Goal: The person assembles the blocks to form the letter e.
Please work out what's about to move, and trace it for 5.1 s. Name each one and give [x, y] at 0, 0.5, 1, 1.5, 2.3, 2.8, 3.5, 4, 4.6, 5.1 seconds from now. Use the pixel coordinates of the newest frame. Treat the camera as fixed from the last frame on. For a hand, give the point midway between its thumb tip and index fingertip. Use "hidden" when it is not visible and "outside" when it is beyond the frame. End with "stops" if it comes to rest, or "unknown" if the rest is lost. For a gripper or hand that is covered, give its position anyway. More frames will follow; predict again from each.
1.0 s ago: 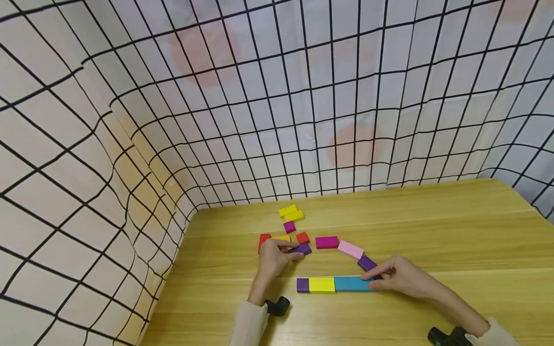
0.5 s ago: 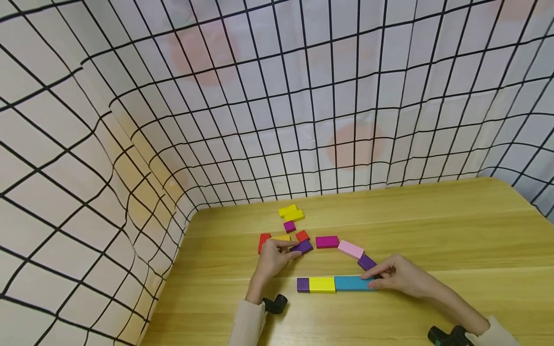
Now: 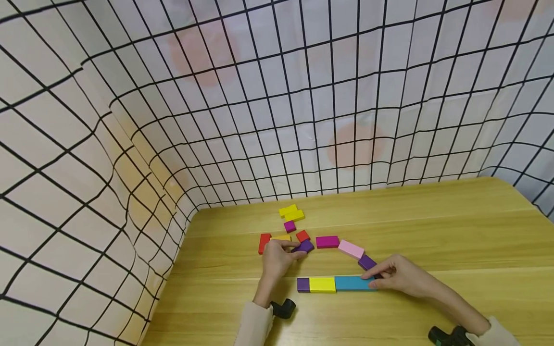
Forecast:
orange rectangular block: [281, 237] [281, 237] [281, 237] [281, 237] [281, 237] [281, 237] [281, 240] [280, 239] [283, 248] [282, 259]
left hand: [306, 248] [307, 247] [307, 247] [308, 248] [308, 248] [295, 241] [284, 239] [283, 238] [286, 247] [285, 259]

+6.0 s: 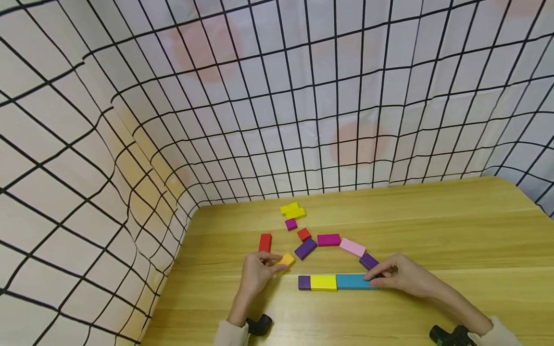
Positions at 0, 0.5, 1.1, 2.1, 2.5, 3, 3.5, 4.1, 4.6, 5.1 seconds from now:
left hand: [289, 262] [290, 264] [290, 267] [294, 265] [296, 265] [296, 266] [298, 266] [298, 267] [291, 259] [270, 239]

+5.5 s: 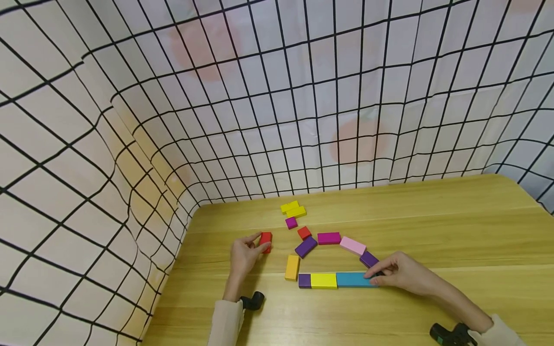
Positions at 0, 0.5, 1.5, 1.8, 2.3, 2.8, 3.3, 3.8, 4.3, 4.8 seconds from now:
red rectangular block: [266, 242] [270, 246] [273, 255] [282, 278] [292, 303] [293, 304] [295, 303] [296, 296] stops
left hand: [271, 237] [274, 245] [277, 257] [287, 277] [295, 298] [296, 301] [296, 297] stops

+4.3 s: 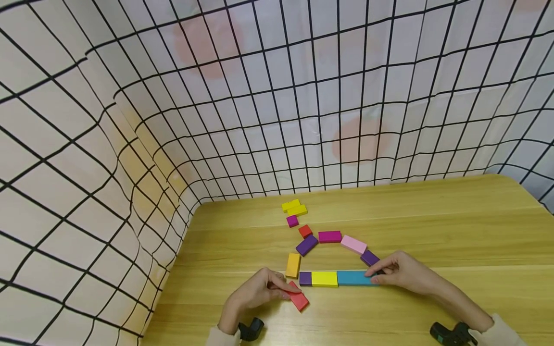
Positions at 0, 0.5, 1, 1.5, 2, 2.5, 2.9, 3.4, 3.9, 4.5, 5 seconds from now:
yellow rectangular block: [291, 204] [291, 204] [291, 204] [291, 204] [291, 204] [292, 204] [289, 206] [279, 211] [279, 212] [283, 231] [318, 298]
left hand: [298, 294] [299, 292] [298, 290] [284, 239] [288, 204] [291, 206] [288, 207] [281, 212] [284, 213] [289, 232] [322, 297]

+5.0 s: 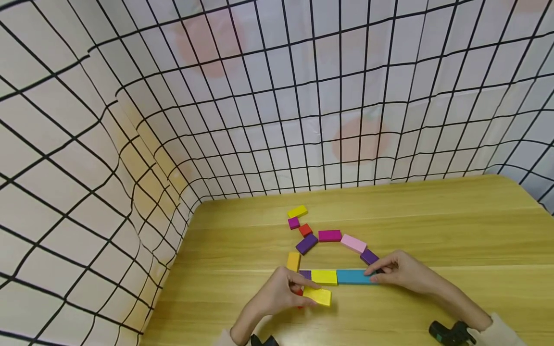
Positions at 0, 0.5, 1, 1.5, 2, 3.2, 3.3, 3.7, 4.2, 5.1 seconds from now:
yellow rectangular block: [318, 296] [321, 316] [320, 316] [317, 317] [315, 320] stops
yellow rectangular block: [297, 211] [297, 211] [297, 211] [297, 211] [297, 211] [297, 211] [297, 211] [300, 211] [301, 210] [281, 215]
left hand: [322, 296] [326, 315] [327, 314] [322, 313] [321, 315] [289, 211] [294, 206] [303, 207] [304, 210] [286, 217]

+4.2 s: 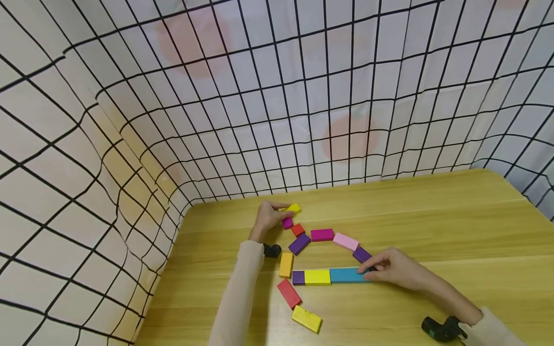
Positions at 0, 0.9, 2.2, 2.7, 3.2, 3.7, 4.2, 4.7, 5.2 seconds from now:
yellow rectangular block: [293, 210] [272, 215] [340, 338] [337, 338] [334, 339] stops
left hand: [296, 209] [278, 217] [347, 337] [343, 335] [340, 337] [339, 337] [286, 232] [287, 221] [292, 223]

